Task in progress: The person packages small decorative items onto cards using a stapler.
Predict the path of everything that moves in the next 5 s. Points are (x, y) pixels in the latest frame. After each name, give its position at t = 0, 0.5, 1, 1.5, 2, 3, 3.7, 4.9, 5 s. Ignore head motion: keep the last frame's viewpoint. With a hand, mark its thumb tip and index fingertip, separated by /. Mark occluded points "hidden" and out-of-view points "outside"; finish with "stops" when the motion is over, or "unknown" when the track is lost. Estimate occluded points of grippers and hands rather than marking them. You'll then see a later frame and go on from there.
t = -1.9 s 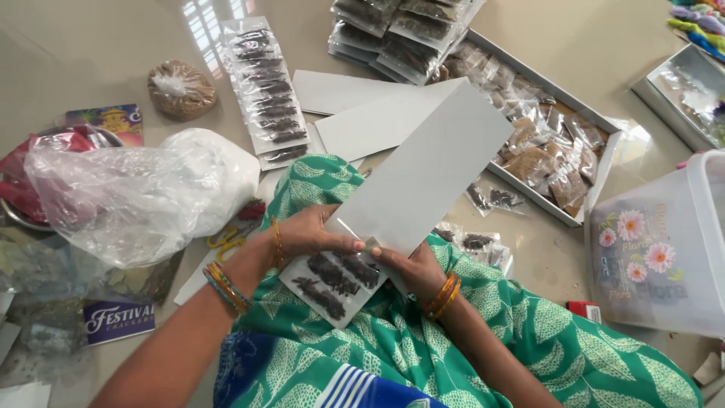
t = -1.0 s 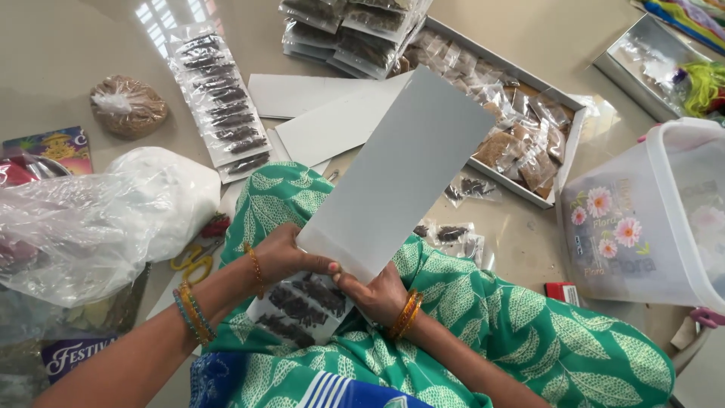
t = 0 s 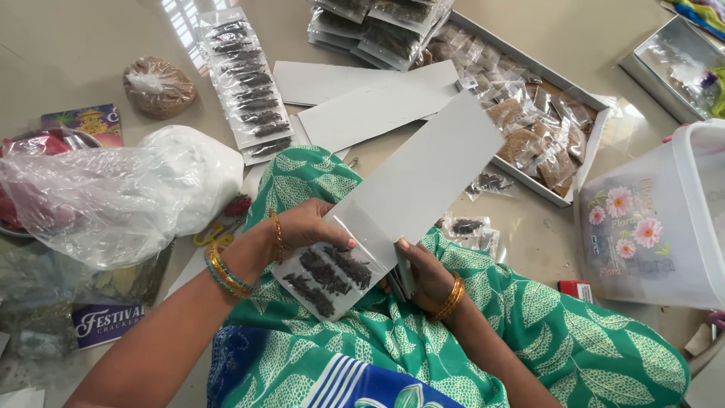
long white backing card: (387, 204) (391, 210) (393, 211) (391, 217) (407, 212) (325, 199) (350, 258) (344, 243) (348, 235)
metal stapler: (402, 272) (397, 274) (411, 278) (399, 269) (402, 283) (497, 212) (493, 203) stops
small blue staple box: (463, 84) (463, 84) (463, 84) (463, 84) (463, 84) (463, 84) hidden (501, 108) (518, 117)
left hand: (347, 245)/(354, 233) (359, 248)/(360, 233) (360, 244)/(355, 230) (364, 242)/(369, 222) (375, 254)/(368, 236) (291, 231)/(297, 216) (309, 278)/(313, 271) (327, 253)/(325, 249) (330, 246)/(326, 242)
right hand: (404, 240)/(380, 255) (387, 256)/(377, 246) (390, 269)/(383, 261) (387, 256)/(376, 237) (382, 264)/(380, 248) (477, 223)/(501, 217) (454, 115)/(460, 83) (491, 127)/(505, 112) (506, 139)/(524, 117)

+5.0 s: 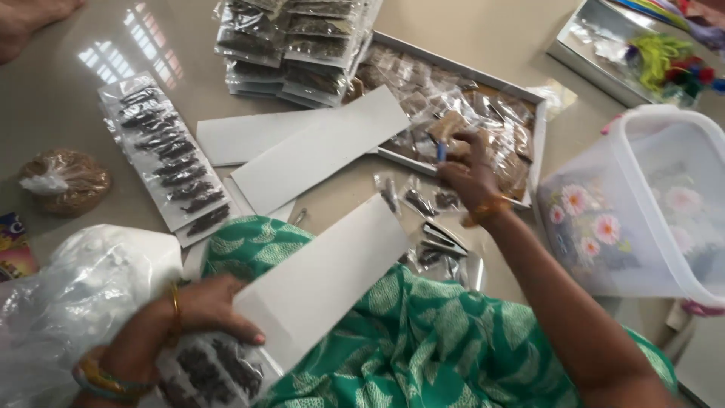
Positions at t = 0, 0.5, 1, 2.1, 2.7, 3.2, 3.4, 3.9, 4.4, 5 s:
small blue staple box: (442, 152) (474, 253) hidden (474, 246) (460, 252) (450, 251) (449, 252) (444, 252) (447, 267) (433, 292)
left hand: (259, 336)/(263, 321) (353, 232)/(384, 179) (538, 151)/outside (423, 216)/(432, 223) (423, 222)/(433, 207) (413, 224)/(430, 225) (414, 225)/(431, 228) (420, 236)/(434, 238) (421, 242)/(437, 243) (426, 274)/(430, 283)
right hand: (441, 165)/(456, 137) (483, 242)/(462, 211) (469, 236)/(450, 212) (470, 252)/(468, 203) (448, 258)/(451, 231) (437, 263)/(446, 241) (432, 266)/(438, 246) (425, 266)/(434, 251) (450, 240)/(443, 222) (441, 273)/(436, 257)

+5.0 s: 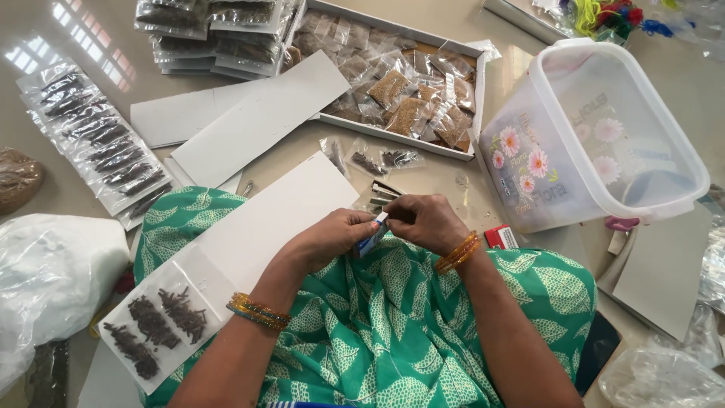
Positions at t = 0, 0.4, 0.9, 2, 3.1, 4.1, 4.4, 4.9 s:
metal stapler: (384, 194) (384, 194) (384, 194) (384, 194) (384, 194) (379, 200) (380, 200) (376, 217)
small blue staple box: (372, 235) (373, 227) (382, 223) (375, 225) (466, 196) (490, 218) stops
left hand: (377, 226)/(384, 236) (371, 217)/(384, 208) (377, 219)/(388, 201) (369, 222)/(373, 196) (356, 204)/(355, 185) (371, 193)/(378, 189) (365, 188)/(374, 185) (330, 180)/(347, 184)
right hand: (391, 224)/(386, 209) (398, 205)/(393, 197) (410, 179)/(396, 191) (426, 190)/(427, 183) (475, 199)/(479, 188) (391, 195)/(386, 185) (386, 196)/(387, 189) (391, 192)/(392, 193)

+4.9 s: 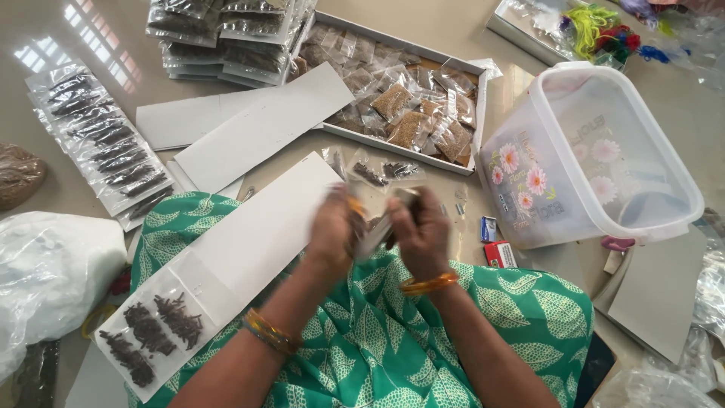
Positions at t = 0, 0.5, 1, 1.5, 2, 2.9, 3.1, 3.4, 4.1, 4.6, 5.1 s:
long white backing card: (224, 272) (224, 272) (224, 272) (224, 272) (234, 264) (229, 266) (229, 265) (220, 266) (213, 271) (209, 273) (216, 264)
metal stapler: (383, 224) (346, 228) (391, 212) (438, 216) (380, 227) (406, 199) (377, 213) (345, 222) (230, 254) (222, 255) (257, 349)
small clear packet of cloves: hidden (383, 224) (383, 224) (383, 224) (384, 215) (384, 202) (372, 206) (332, 227) (208, 290) (197, 286) (187, 286)
left hand: (335, 187)/(351, 191) (304, 173)/(334, 181) (415, 224)/(379, 188) (295, 295)/(284, 253) (231, 339)/(212, 300) (255, 325)/(250, 310) (257, 330)/(255, 314) (258, 350)/(259, 329) (231, 326)/(212, 292) (232, 323)/(219, 288) (234, 322)/(218, 286)
right hand: (395, 201)/(396, 202) (357, 266)/(384, 245) (418, 203)/(392, 183) (488, 178)/(437, 188) (391, 233)/(402, 210) (402, 216)/(416, 198) (385, 227)/(391, 206) (408, 188)/(413, 175) (247, 257)/(255, 238) (235, 253)/(248, 235) (283, 313)/(281, 306)

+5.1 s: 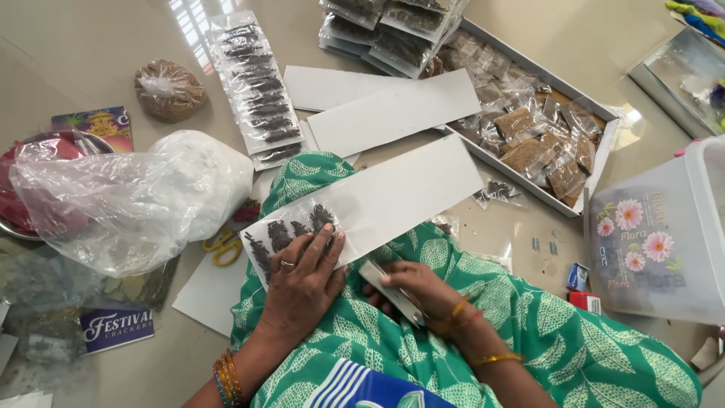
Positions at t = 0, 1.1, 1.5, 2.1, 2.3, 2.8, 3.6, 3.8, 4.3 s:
long white backing card: (362, 212) (403, 216) (366, 222) (360, 215) (362, 220) (359, 217) (355, 209) stops
metal stapler: (392, 292) (370, 278) (510, 222) (449, 220) (445, 220) (440, 217) (432, 211) (469, 207) (474, 216)
small clear packet of cloves: (328, 224) (339, 241) (328, 233) (321, 229) (324, 229) (324, 229) (316, 222) stops
small clear packet of cloves: hidden hidden hidden hidden hidden hidden hidden (441, 201) (448, 216)
left hand: (342, 270)/(341, 235) (353, 305)/(352, 251) (337, 283)/(357, 248) (334, 276)/(350, 240) (336, 278)/(353, 243) (343, 283)/(351, 245) (336, 272)/(339, 233) stops
right hand: (384, 276)/(375, 272) (354, 260)/(352, 247) (491, 239)/(492, 225) (432, 238)/(457, 225) (437, 232)/(452, 221) (419, 256)/(421, 256) (438, 223)/(438, 206) (475, 200)/(481, 199) (457, 226)/(479, 212)

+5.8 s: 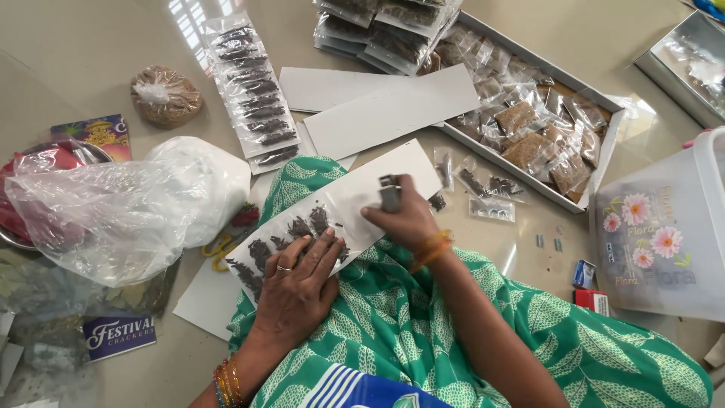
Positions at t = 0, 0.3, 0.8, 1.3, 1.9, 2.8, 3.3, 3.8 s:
long white backing card: (338, 222) (350, 213) (356, 214) (350, 215) (342, 223) (330, 224) (332, 219) (337, 218)
metal stapler: (390, 195) (404, 281) (370, 247) (370, 260) (377, 243) (388, 216) (406, 261) (373, 234)
small clear packet of cloves: (304, 236) (303, 233) (309, 235) (308, 231) (294, 239) stops
small clear packet of cloves: (327, 230) (326, 226) (332, 229) (332, 222) (312, 229) stops
small clear packet of cloves: (436, 203) (436, 203) (436, 203) (436, 203) (399, 214) (341, 231) (335, 224) (338, 225)
left hand: (333, 278)/(340, 242) (337, 274)/(340, 240) (343, 279)/(349, 242) (348, 271)/(355, 222) (340, 272)/(348, 232) (338, 268)/(327, 248) (341, 266)/(344, 228) (344, 267)/(346, 228)
right hand: (364, 211)/(389, 189) (390, 262)/(385, 263) (360, 230)/(357, 230) (357, 229)/(350, 225) (409, 206)/(416, 185) (365, 217)/(376, 197) (397, 242)/(386, 237) (363, 216)/(360, 227)

